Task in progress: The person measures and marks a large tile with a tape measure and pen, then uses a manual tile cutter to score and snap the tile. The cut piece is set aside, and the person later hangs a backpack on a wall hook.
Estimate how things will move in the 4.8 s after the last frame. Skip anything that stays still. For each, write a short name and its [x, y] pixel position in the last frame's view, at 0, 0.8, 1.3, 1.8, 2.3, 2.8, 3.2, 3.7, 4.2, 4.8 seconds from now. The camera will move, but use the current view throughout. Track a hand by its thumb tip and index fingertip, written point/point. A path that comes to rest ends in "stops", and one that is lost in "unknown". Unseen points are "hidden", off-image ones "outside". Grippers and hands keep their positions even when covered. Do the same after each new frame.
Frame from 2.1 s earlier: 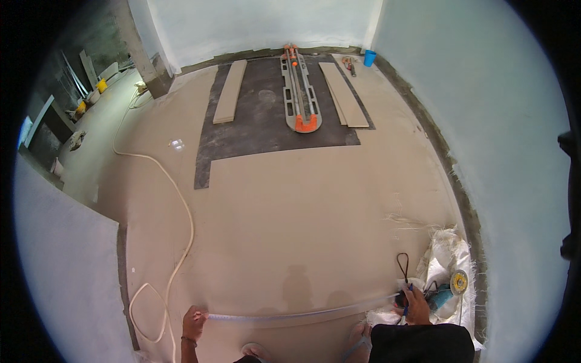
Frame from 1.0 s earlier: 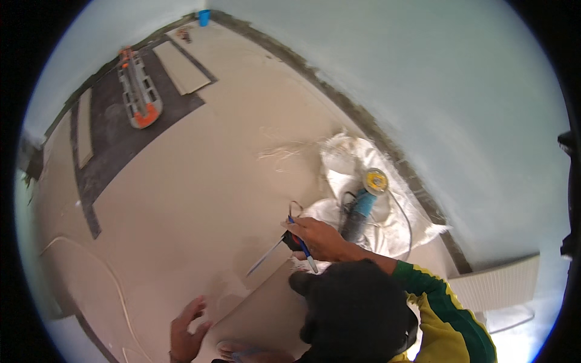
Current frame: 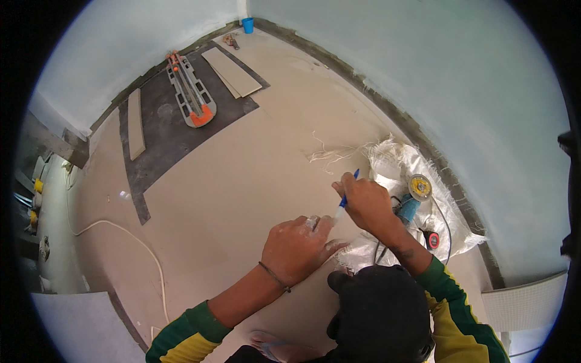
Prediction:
blue marker pen: [347, 194] [349, 206] [331, 213] [373, 229] hidden hidden hidden hidden hidden hidden
left hand: [339, 238]/[324, 229] [292, 234]/[291, 235] [300, 238]/[293, 237] [327, 251]/[324, 238] [211, 302]/[196, 294] [228, 314]/[205, 311] [227, 314]/[203, 308] [226, 313]/[203, 307] [191, 345]/[184, 319] [197, 360]/[204, 357]
right hand: [338, 188]/[351, 189] [321, 211]/[323, 212] [315, 216]/[315, 221] [370, 226]/[365, 235] [395, 235]/[387, 238] [349, 217]/[338, 196] [339, 209]/[315, 193] [334, 217]/[311, 200] [348, 228]/[336, 200] [416, 271]/[404, 259]

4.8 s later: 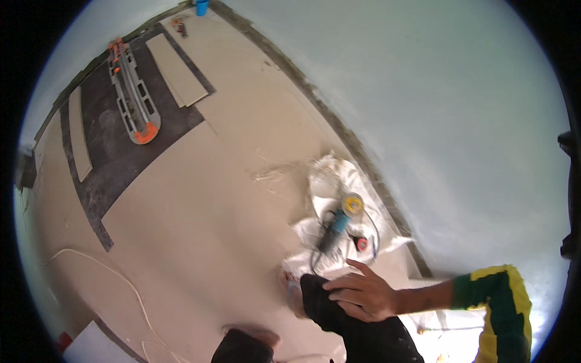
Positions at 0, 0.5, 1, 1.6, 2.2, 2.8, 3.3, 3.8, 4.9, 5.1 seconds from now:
right hand: [343, 305]/[335, 300] outside outside outside unknown

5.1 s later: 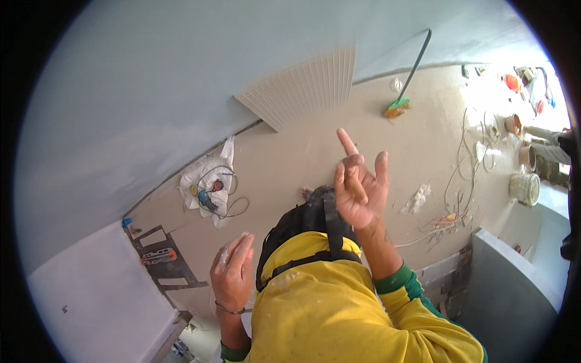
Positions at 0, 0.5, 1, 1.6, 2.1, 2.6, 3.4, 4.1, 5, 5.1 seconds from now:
left hand: [253, 252]/[251, 237] [352, 236]/[360, 221] [383, 218]/[408, 203] [390, 199]/[404, 176] [382, 199]/[397, 178] [293, 256]/[288, 248] [331, 284]/[330, 280] [291, 297]/[291, 294] [240, 298]/[243, 298] [241, 291]/[244, 290]
right hand: [388, 153]/[340, 134] [392, 206]/[332, 111] [418, 176]/[345, 97] [420, 140]/[342, 84] [411, 146]/[348, 91] [392, 209]/[390, 207] [304, 174]/[303, 170] [253, 223]/[254, 219] [199, 245]/[202, 242] [207, 232]/[211, 229]

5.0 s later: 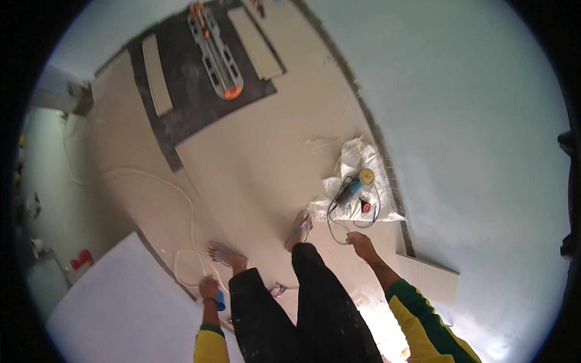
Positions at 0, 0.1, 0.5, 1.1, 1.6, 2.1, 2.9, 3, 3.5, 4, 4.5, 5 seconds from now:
large beige square tile: [245, 168] [245, 168] [255, 186] [250, 173] [252, 173] [250, 164] [254, 77] [253, 57] [263, 69] [109, 60] [116, 58] [133, 56]
left hand: [216, 277]/[217, 281] [217, 263]/[220, 267] [230, 240]/[216, 246] [224, 237]/[222, 247] [215, 241]/[208, 252] [196, 232]/[201, 247] [178, 153]/[179, 170] [181, 129]/[180, 140] [192, 168]/[189, 178] [133, 102]/[131, 117] [93, 57]/[84, 67] [115, 38]/[107, 45]
right hand: [350, 236]/[347, 234] [342, 223]/[341, 224] [320, 185]/[326, 181] [321, 184]/[329, 182] [328, 179]/[336, 180] [349, 198]/[345, 194] [304, 128]/[303, 126] [339, 103]/[331, 105] [405, 19]/[379, 63] unknown

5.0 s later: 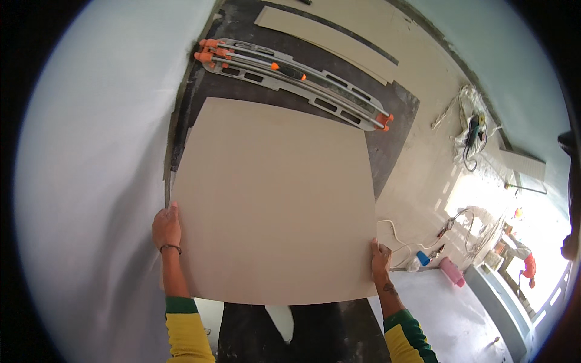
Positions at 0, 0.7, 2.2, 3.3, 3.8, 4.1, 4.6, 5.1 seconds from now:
large beige square tile: [274, 200] [282, 177] [278, 137] [290, 121] [290, 121] [290, 121] [291, 127] [295, 128]
manual tile cutter with orange and black handle: [295, 80] [295, 80] [295, 80] [295, 80] [295, 80] [295, 80] [290, 72] [292, 67]
left hand: [175, 202]/[170, 216] [188, 177]/[185, 183] [210, 121]/[204, 124] [218, 224]/[204, 215] [273, 334]/[269, 331] [332, 255]/[326, 256] [364, 151]/[353, 135] [359, 144]/[355, 130]
right hand: [374, 240]/[374, 255] [359, 226]/[358, 242] [345, 186]/[339, 194] [371, 225]/[380, 219] [431, 132]/[429, 129] [385, 94]/[384, 100] [280, 73]/[287, 71] [310, 71]/[315, 70]

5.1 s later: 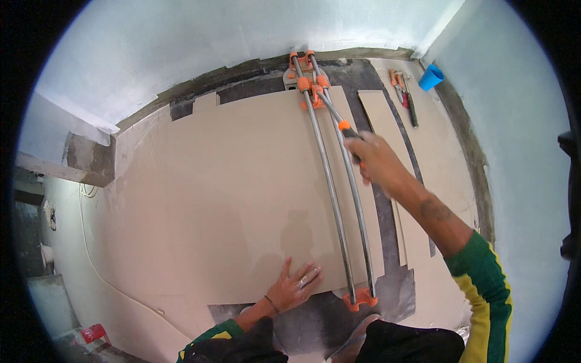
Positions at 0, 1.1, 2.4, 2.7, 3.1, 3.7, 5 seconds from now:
large beige square tile: [268, 195] [276, 190] [278, 207] [278, 208] [278, 209] [272, 200] [274, 190]
manual tile cutter with orange and black handle: [338, 159] [346, 179] [354, 213] [352, 213] [351, 211] [344, 194] [324, 137]
left hand: [310, 293]/[322, 275] [304, 289]/[317, 267] [301, 285]/[316, 266] [299, 286]/[315, 266] [300, 288]/[315, 266] [311, 276]/[314, 251] [311, 102]/[310, 89]
right hand: [348, 144]/[354, 155] [371, 270]/[374, 263] [378, 292]/[381, 286] [378, 292]/[381, 285] [378, 292]/[381, 285] [376, 284]/[375, 283] [349, 102]/[354, 114]

